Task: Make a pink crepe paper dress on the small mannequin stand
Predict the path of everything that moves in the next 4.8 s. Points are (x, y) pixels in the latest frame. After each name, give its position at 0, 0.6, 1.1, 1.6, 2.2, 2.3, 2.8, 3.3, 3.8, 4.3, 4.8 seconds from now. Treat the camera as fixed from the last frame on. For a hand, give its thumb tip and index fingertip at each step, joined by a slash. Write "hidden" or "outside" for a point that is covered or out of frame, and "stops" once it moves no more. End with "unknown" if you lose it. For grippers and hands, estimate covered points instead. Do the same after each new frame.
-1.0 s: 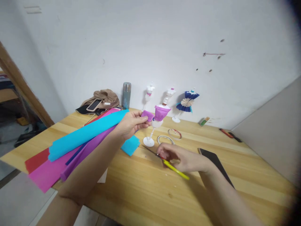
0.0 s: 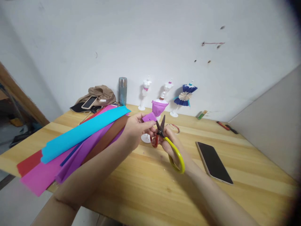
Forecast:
scissors with yellow and red handles: (164, 137) (164, 139) (173, 135) (173, 136) (179, 134) (179, 134) (174, 135) (167, 141) (172, 138) (178, 136) (178, 136)
small piece of pink crepe paper: (149, 119) (151, 122) (154, 124) (159, 135) (161, 134) (161, 134) (155, 124) (152, 123) (155, 129) (160, 133) (159, 135)
left hand: (157, 122)/(152, 120) (158, 126)/(155, 125) (163, 129)/(158, 128) (161, 141)/(157, 141) (164, 137)/(163, 140) (163, 136)/(161, 139) (156, 127)/(154, 129) (153, 126)/(152, 128) (155, 132)/(154, 132) (161, 134)/(160, 138) (161, 138)/(160, 139)
right hand: (158, 140)/(156, 137) (157, 140)/(154, 137) (162, 135)/(161, 130) (157, 138)/(165, 129) (162, 135)/(168, 127) (163, 135)/(167, 128) (169, 133)/(162, 131) (157, 142)/(151, 135) (160, 136)/(157, 131) (163, 135)/(163, 125) (162, 136)/(163, 128)

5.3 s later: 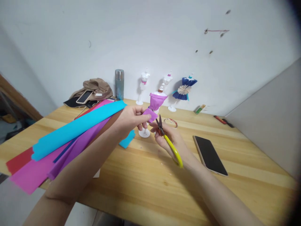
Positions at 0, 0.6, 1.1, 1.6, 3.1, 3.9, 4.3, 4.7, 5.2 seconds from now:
right hand: (152, 136)/(149, 126) (151, 134)/(147, 130) (152, 135)/(146, 129) (150, 135)/(145, 130) (151, 135)/(145, 134) stops

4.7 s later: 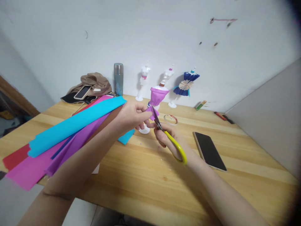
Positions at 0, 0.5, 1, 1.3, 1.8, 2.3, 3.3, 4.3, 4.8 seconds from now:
left hand: (150, 115)/(149, 120) (149, 117)/(150, 121) (150, 116)/(150, 120) (150, 115)/(151, 121) (151, 114)/(149, 120) (151, 114)/(149, 122) (154, 111)/(149, 120) (155, 111)/(151, 119) (154, 115)/(152, 120)
right hand: (153, 130)/(146, 129) (153, 130)/(146, 129) (153, 131)/(146, 129) (153, 130)/(146, 129) (153, 130)/(147, 130) (154, 130)/(147, 130) (155, 130)/(148, 133) (156, 129)/(148, 130) (159, 128)/(150, 130)

